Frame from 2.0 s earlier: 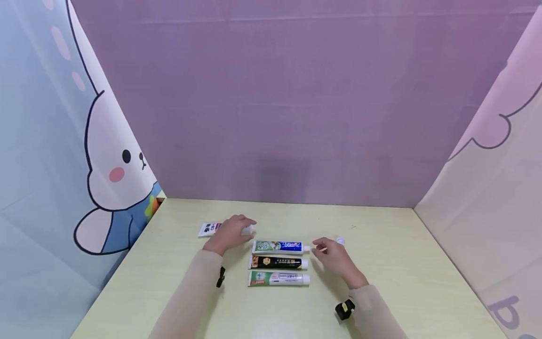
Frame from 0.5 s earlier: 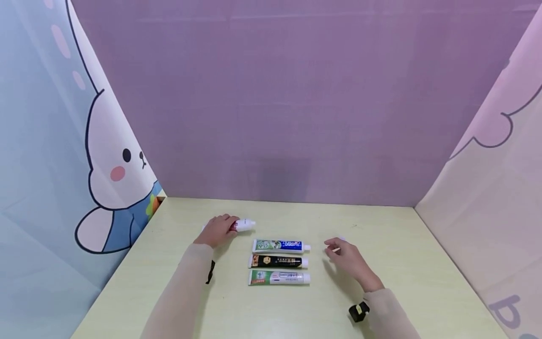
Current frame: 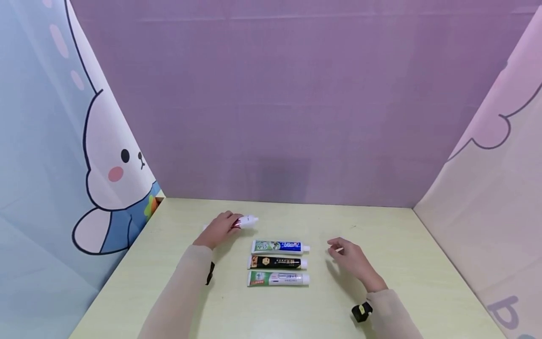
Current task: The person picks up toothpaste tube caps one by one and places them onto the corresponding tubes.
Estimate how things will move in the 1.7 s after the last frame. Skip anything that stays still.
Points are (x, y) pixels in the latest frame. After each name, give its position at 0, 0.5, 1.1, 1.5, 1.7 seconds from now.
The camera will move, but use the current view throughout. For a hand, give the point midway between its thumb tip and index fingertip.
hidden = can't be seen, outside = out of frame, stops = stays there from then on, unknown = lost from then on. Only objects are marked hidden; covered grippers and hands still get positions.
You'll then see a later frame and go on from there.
white and magenta toothpaste tube: (230, 224) (239, 223) (259, 224) (264, 226) (265, 227)
left hand: (239, 223) (248, 223) (269, 226) (273, 228) (275, 228)
right hand: (328, 246) (337, 244) stops

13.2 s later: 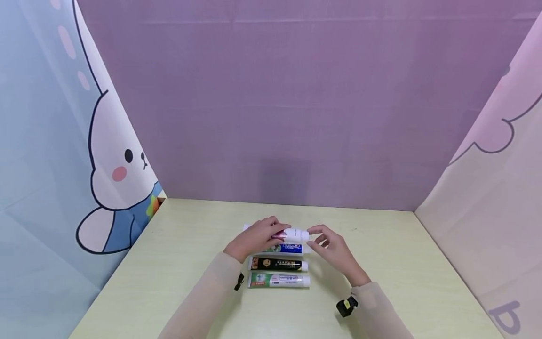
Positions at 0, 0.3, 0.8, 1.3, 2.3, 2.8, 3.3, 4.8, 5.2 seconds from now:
left hand: (285, 236) (285, 235) (285, 236) (285, 236) (285, 236) (285, 236) (286, 236) (268, 236) (267, 230)

